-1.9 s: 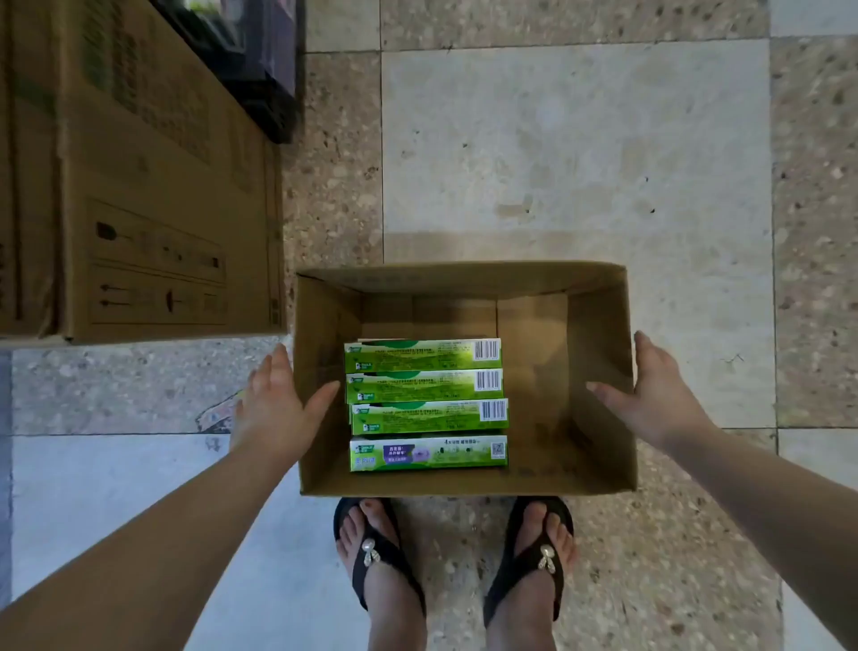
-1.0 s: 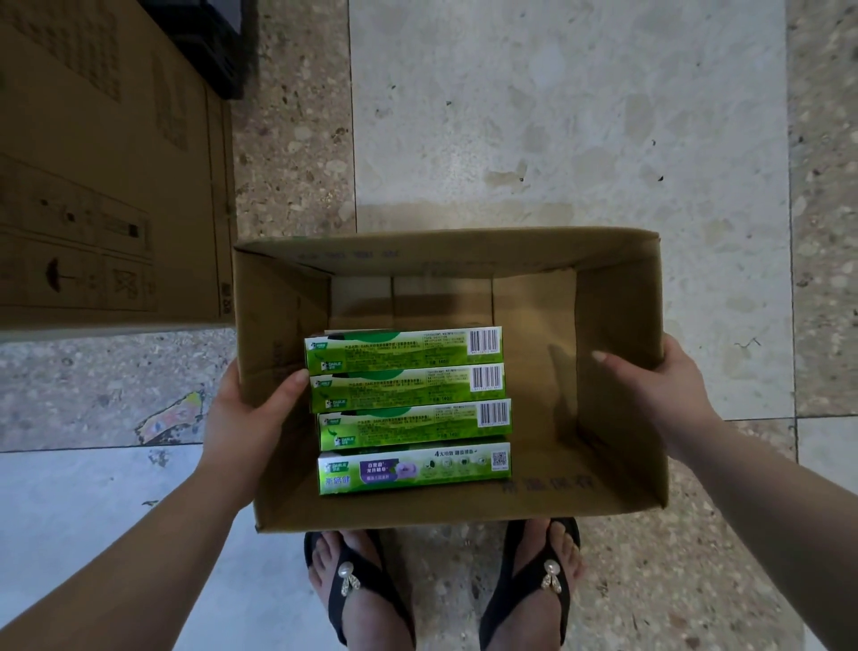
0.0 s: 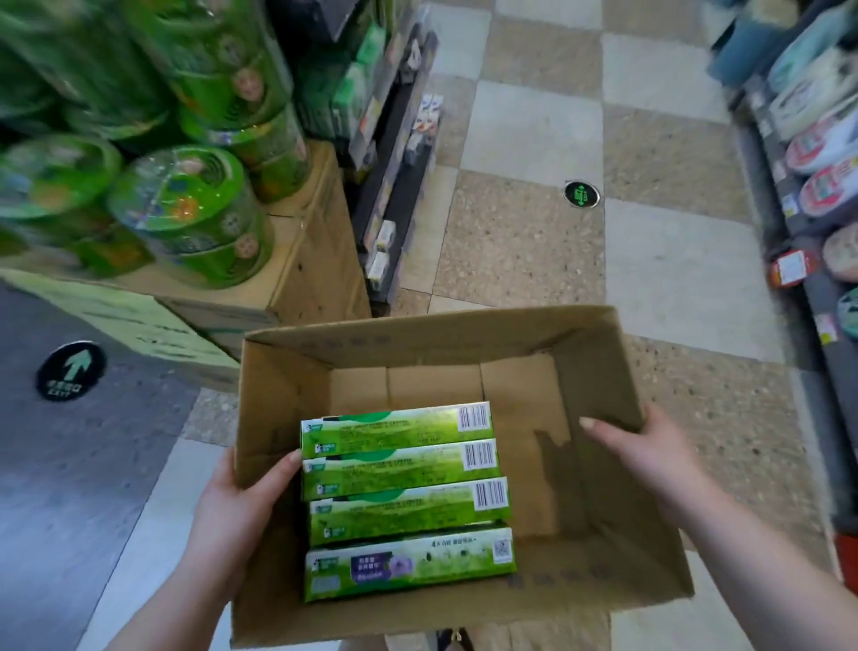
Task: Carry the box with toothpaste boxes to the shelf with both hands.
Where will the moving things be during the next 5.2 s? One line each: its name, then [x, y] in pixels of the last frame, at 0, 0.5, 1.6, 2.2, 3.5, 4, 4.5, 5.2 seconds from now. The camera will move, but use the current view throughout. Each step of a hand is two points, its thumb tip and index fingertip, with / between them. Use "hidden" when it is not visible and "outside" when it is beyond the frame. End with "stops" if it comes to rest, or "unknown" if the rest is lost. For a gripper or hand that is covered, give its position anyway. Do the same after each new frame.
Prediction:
open cardboard box: [449, 472] outside hidden hidden outside outside outside outside
green Darlie toothpaste box: [395, 428] outside hidden hidden outside outside outside outside
green Darlie toothpaste box: [399, 468] outside hidden hidden outside outside outside outside
green Darlie toothpaste box: [409, 510] outside hidden hidden outside outside outside outside
green Darlie toothpaste box: [410, 562] outside hidden hidden outside outside outside outside
right hand: [578, 419]/[600, 402] [274, 557]/[403, 418] unknown

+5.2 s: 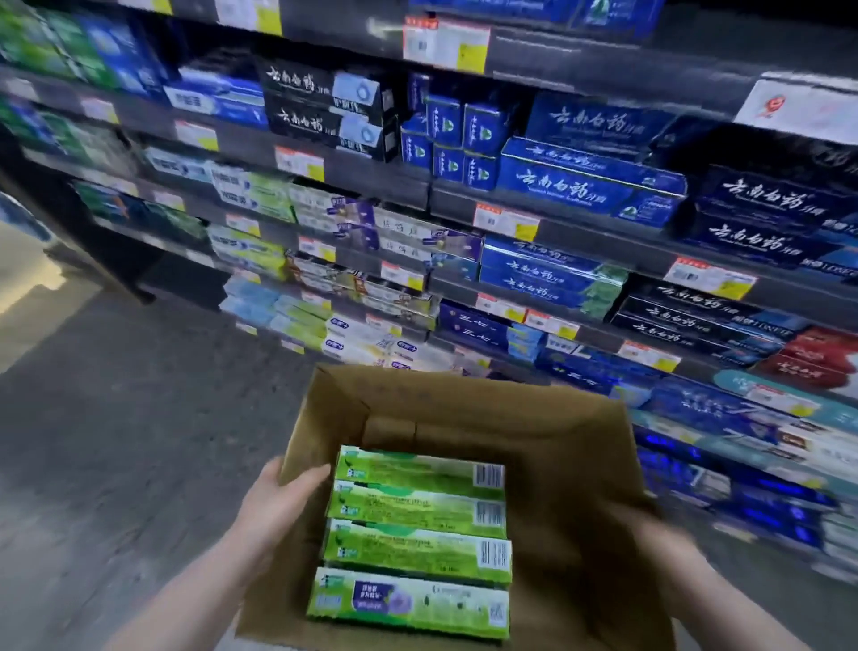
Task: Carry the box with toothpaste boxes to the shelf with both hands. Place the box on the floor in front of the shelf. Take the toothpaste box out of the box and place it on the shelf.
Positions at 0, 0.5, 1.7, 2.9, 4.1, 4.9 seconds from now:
open cardboard box: [463, 517] [412, 456] [430, 467] [423, 463] stops
green Darlie toothpaste box: [420, 474] [401, 437] [419, 460] [420, 462] [435, 427] [276, 280]
green Darlie toothpaste box: [417, 510] [393, 458] [415, 474] [415, 472] [400, 463] [136, 367]
green Darlie toothpaste box: [417, 552] [385, 488] [412, 493] stops
green Darlie toothpaste box: [409, 603] [373, 509] [405, 507] stops
left hand: [332, 462]/[311, 462] [355, 420]/[345, 417] [390, 457]/[382, 449] [397, 470]/[397, 457] [377, 467]/[382, 454] [90, 414]/[92, 357]

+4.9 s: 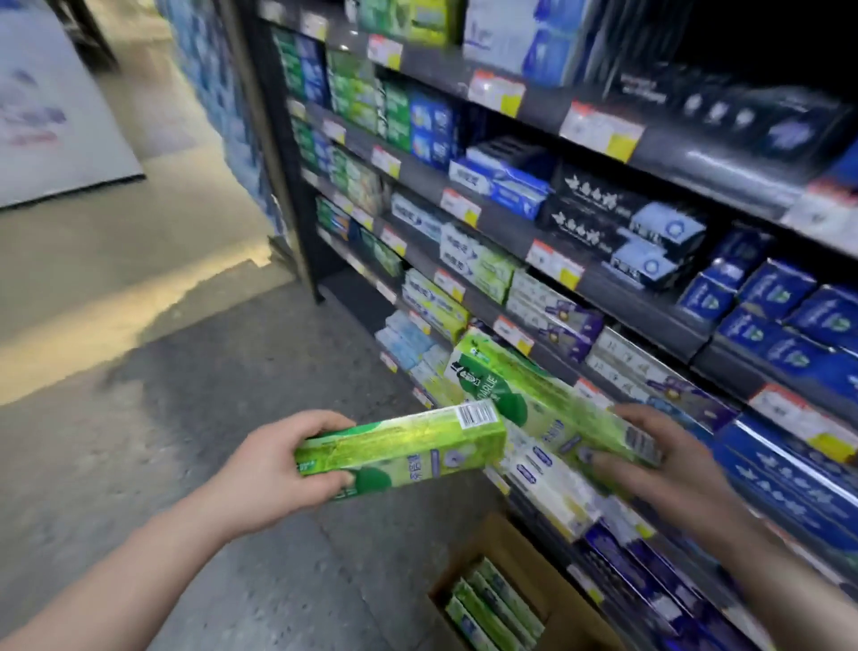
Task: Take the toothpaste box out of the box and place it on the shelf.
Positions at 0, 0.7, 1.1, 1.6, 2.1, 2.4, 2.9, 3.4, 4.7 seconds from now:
green Darlie toothpaste box: [552, 405] [148, 81] [144, 7] outside outside outside outside outside outside
green Darlie toothpaste box: [399, 450] outside outside outside outside outside outside outside outside
left hand: [348, 485]/[368, 422] outside outside outside outside outside outside outside outside
right hand: [581, 457]/[591, 407] [153, 91]/[190, 74] [149, 1]/outside outside outside outside outside outside outside

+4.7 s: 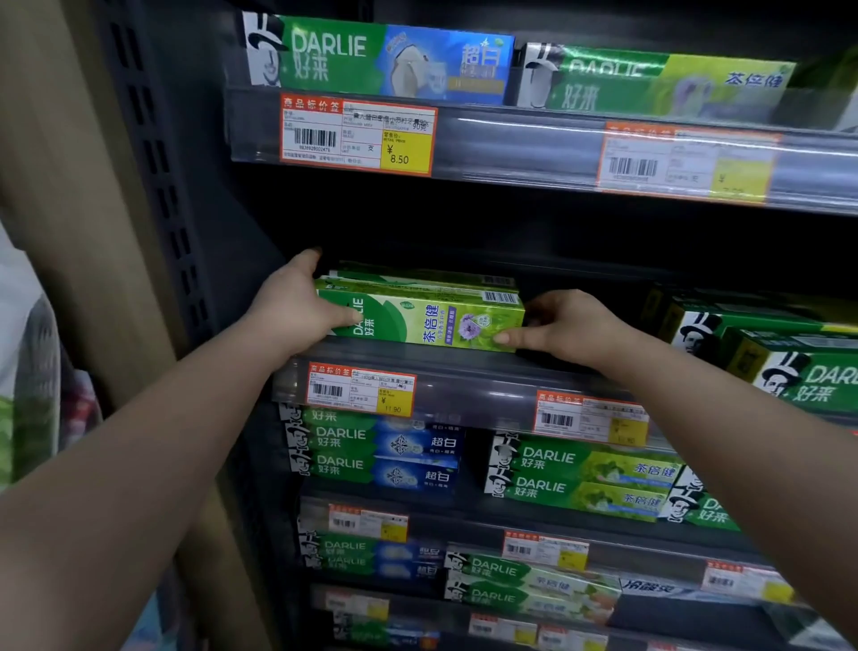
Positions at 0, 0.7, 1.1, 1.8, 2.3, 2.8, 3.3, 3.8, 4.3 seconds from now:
left hand: [364, 311]/[321, 241] [366, 306]/[320, 242] [369, 293]/[343, 244] outside unknown
right hand: [490, 334]/[513, 308] [490, 331]/[511, 324] [525, 330]/[548, 302] unknown

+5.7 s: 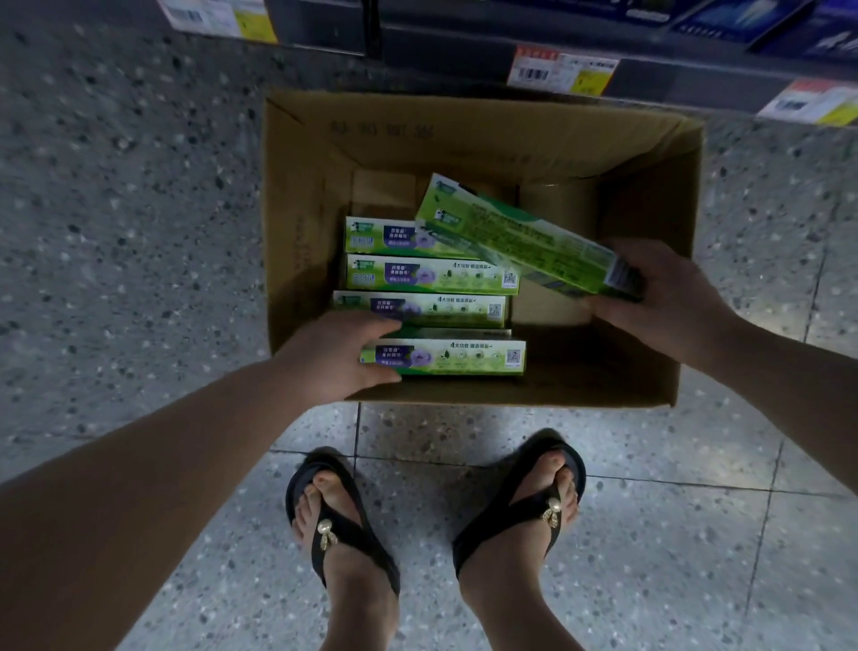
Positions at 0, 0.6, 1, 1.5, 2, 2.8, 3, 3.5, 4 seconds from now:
green Darlie toothpaste box: [528, 242] [511, 245] [552, 204] hidden hidden hidden hidden hidden hidden
left hand: [401, 374]/[401, 316] [380, 365]/[396, 311] [332, 414]/[344, 322] unknown
right hand: [584, 298]/[594, 235] [563, 292]/[572, 235] [628, 277]/[646, 189] unknown

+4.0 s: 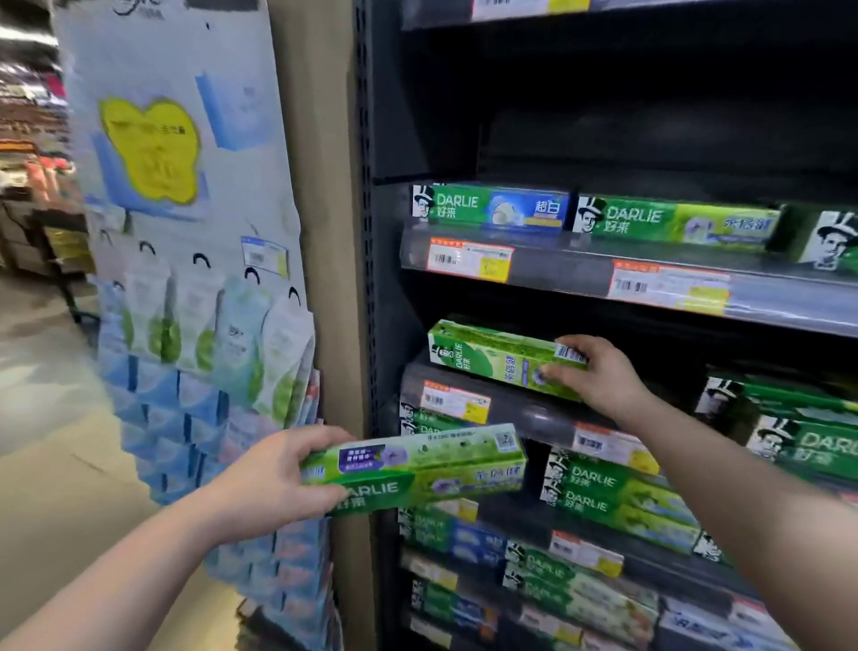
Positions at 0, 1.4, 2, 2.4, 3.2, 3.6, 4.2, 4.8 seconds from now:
green Darlie toothpaste box: [413, 468] [511, 325] [520, 335] [511, 333] [509, 330] [506, 330] [491, 323] hidden
left hand: [344, 488]/[366, 451] [468, 336]/[481, 309] [467, 323]/[470, 297] [452, 314]/[454, 294] [452, 308]/[450, 285] [451, 309]/[445, 280] [505, 383]/[501, 359] outside
right hand: [540, 370]/[555, 345] [625, 399]/[633, 385] [637, 396]/[637, 387] [625, 387]/[622, 376] [614, 378]/[613, 370] [610, 378]/[608, 369] [641, 435]/[656, 405] outside

